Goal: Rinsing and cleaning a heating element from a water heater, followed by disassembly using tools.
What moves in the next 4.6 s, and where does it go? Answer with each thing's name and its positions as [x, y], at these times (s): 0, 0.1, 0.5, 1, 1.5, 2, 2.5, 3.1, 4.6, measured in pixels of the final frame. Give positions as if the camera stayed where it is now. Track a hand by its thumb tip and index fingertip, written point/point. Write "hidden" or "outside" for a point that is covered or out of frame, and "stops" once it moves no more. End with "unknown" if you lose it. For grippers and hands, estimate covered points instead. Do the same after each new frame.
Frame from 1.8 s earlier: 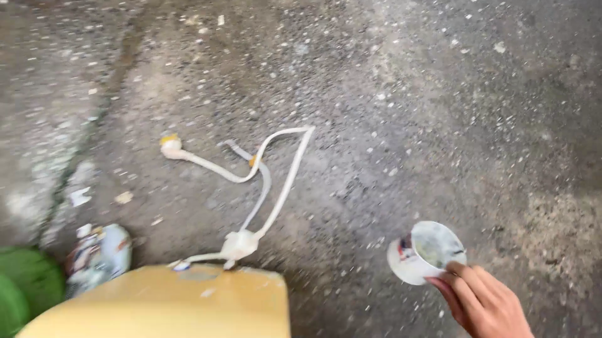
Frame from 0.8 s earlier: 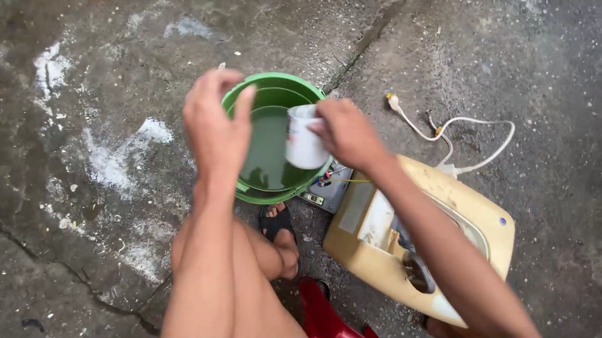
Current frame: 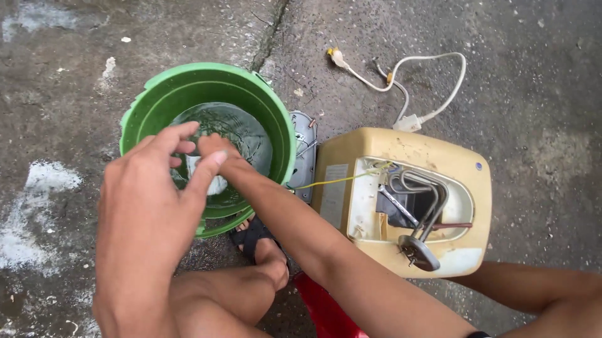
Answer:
white plastic cup: [205, 176] [197, 158] [238, 115] [508, 183] [508, 219] [497, 180] [552, 245] [273, 137] [423, 114]
silver wrench: [398, 207] [398, 207] [398, 207] [432, 220] [427, 216] [426, 218] [424, 219] hidden hidden
left hand: [221, 156]/[199, 125] [225, 153]/[203, 124] [227, 139]/[210, 128] [386, 212]/[386, 207] [390, 211]/[394, 206] [383, 207]/[395, 202] [387, 201]/[395, 202] [394, 205]/[404, 204] [394, 212]/[399, 214]
right hand: [200, 162]/[209, 158] [199, 156]/[198, 160] [260, 135]/[256, 128] [519, 184]/[524, 182] [500, 219]/[490, 219] [477, 164]/[484, 169] [519, 217]/[517, 222] [257, 122]/[267, 118] [439, 117]/[450, 123]

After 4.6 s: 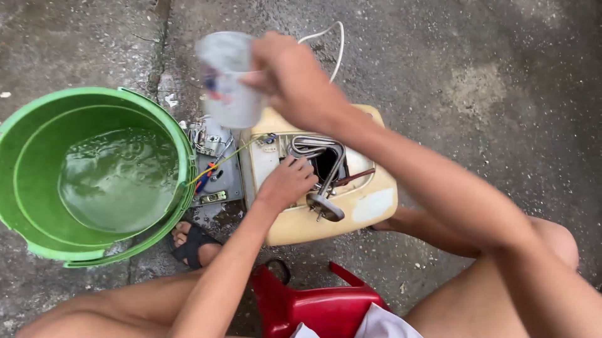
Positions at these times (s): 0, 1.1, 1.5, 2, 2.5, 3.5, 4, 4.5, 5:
white plastic cup: [231, 80] [392, 204] [367, 212] [360, 204] [354, 142] [366, 151] [165, 90] [83, 212] [125, 134]
silver wrench: hidden hidden hidden hidden hidden hidden [263, 196] [276, 187] [286, 180]
left hand: [304, 181]/[309, 182] [303, 188]/[310, 186] [315, 185]/[309, 185] [311, 189]/[310, 186] [307, 183]/[302, 183] [314, 181]/[303, 182] [244, 208]/[250, 210] [224, 195]/[227, 194] [274, 206]/[275, 204]
right hand: [250, 78]/[259, 81] [414, 211]/[388, 212] [389, 213]/[375, 220] [383, 203]/[365, 209] [325, 173]/[324, 174] [365, 146]/[366, 141] [162, 94]/[180, 87] [52, 200]/[58, 192] [272, 75]/[269, 72]

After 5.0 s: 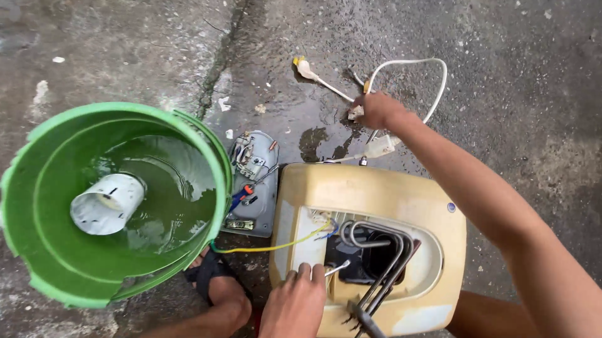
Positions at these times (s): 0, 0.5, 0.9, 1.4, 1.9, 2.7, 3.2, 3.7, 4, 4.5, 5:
stained beige rag: [357, 112] [350, 125] [394, 150] [419, 166] [436, 167] [464, 201] [439, 237] [410, 289] [377, 297] [323, 297] [310, 291]
silver wrench: [336, 269] [342, 250] [344, 254] [335, 255] stops
left hand: [312, 286]/[314, 283] [319, 248]/[323, 254] [317, 261]/[320, 252] [319, 259]/[326, 251] [327, 259]/[304, 243] [328, 251]/[293, 215] [331, 254]/[297, 217] [329, 251]/[296, 216] [327, 249]/[295, 215] [321, 247]/[292, 212] [349, 280]/[312, 235]
right hand: [348, 113]/[346, 107] [356, 120]/[350, 112] [413, 151]/[397, 139] [413, 202]/[438, 200] [431, 200]/[428, 182] [467, 233]/[468, 214] [445, 274]/[450, 258] [411, 324]/[413, 308] [371, 335]/[381, 321] outside/[328, 334] outside/[323, 336]

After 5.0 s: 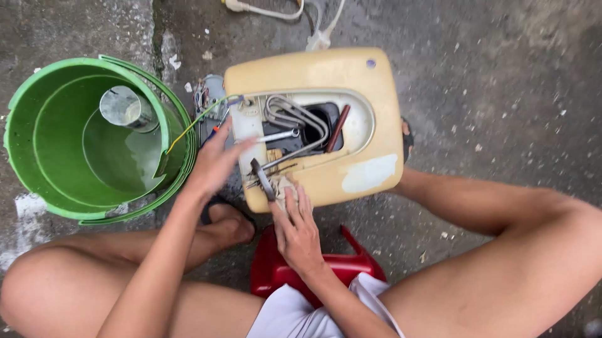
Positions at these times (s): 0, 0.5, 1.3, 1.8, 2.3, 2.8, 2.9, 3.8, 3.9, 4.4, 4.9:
stained beige rag: [283, 192] [394, 145] [283, 216] [384, 139] [226, 69] [380, 50] hidden hidden hidden hidden hidden
coiled metal heating element: [292, 141] [293, 136] [280, 136] [274, 134] [272, 133] [275, 134] [273, 135] [278, 136] [279, 135] [276, 136] [261, 150]
left hand: [257, 134]/[236, 119] [276, 189]/[264, 148] [257, 163]/[245, 129] [253, 163]/[241, 127] [241, 163]/[235, 129] [236, 163]/[233, 130] [237, 163]/[232, 130] [244, 166]/[237, 130] [242, 161]/[236, 126] [247, 160]/[238, 154] [241, 162]/[240, 142]
right hand: [280, 217]/[274, 203] [369, 173]/[371, 158] [296, 228]/[284, 222] [376, 153]/[378, 138] [234, 63]/[224, 63] [366, 57]/[359, 60] [386, 89]/[382, 91] [384, 92]/[379, 92] [386, 127]/[381, 125] [365, 11]/[365, 11] outside

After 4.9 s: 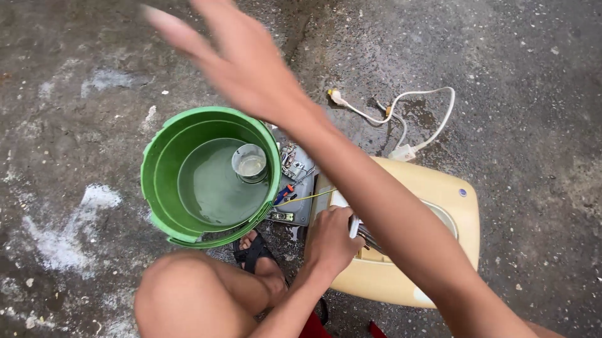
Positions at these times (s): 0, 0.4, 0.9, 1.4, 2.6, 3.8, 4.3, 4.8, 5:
stained beige rag: hidden hidden hidden hidden hidden hidden [212, 162] [214, 181] [204, 193]
coiled metal heating element: [360, 230] [377, 224] [377, 224] [373, 223] [374, 223] [369, 225] stops
reddish-brown rod: [422, 232] [422, 232] [424, 236] [421, 225] [390, 242] stops
left hand: [352, 238]/[350, 219] [356, 241]/[353, 214] [361, 238]/[339, 198] [352, 237]/[343, 202] [357, 226]/[351, 219] [165, 201]/[182, 160] [187, 162]/[198, 148] [214, 192]/[206, 168] [216, 201]/[215, 181]
right hand: [153, 19]/outside [448, 204]/[446, 203] [415, 231]/[428, 234] [422, 242]/[442, 222] [383, 265]/[388, 241] [395, 264]/[395, 245] [397, 264]/[395, 243] [396, 264]/[396, 241] [394, 260]/[395, 237]

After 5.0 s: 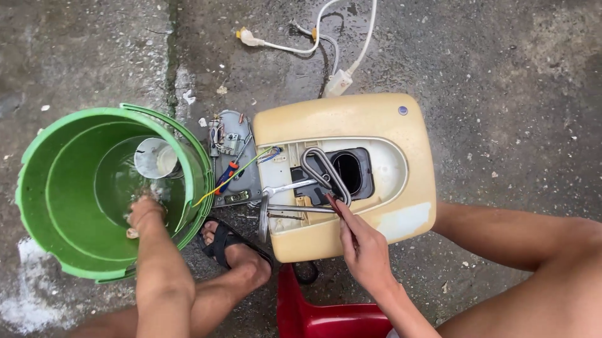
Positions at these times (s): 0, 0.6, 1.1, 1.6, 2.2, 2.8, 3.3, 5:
stained beige rag: [143, 208] [167, 214] [145, 195] [149, 202] [131, 218] [134, 208] [137, 202] hidden
left hand: [160, 212]/[151, 190] [168, 218]/[163, 194] [146, 186]/[126, 202] [151, 193]/[130, 200] [132, 181]/[122, 190] [124, 185]/[115, 197] [131, 184]/[128, 194] unknown

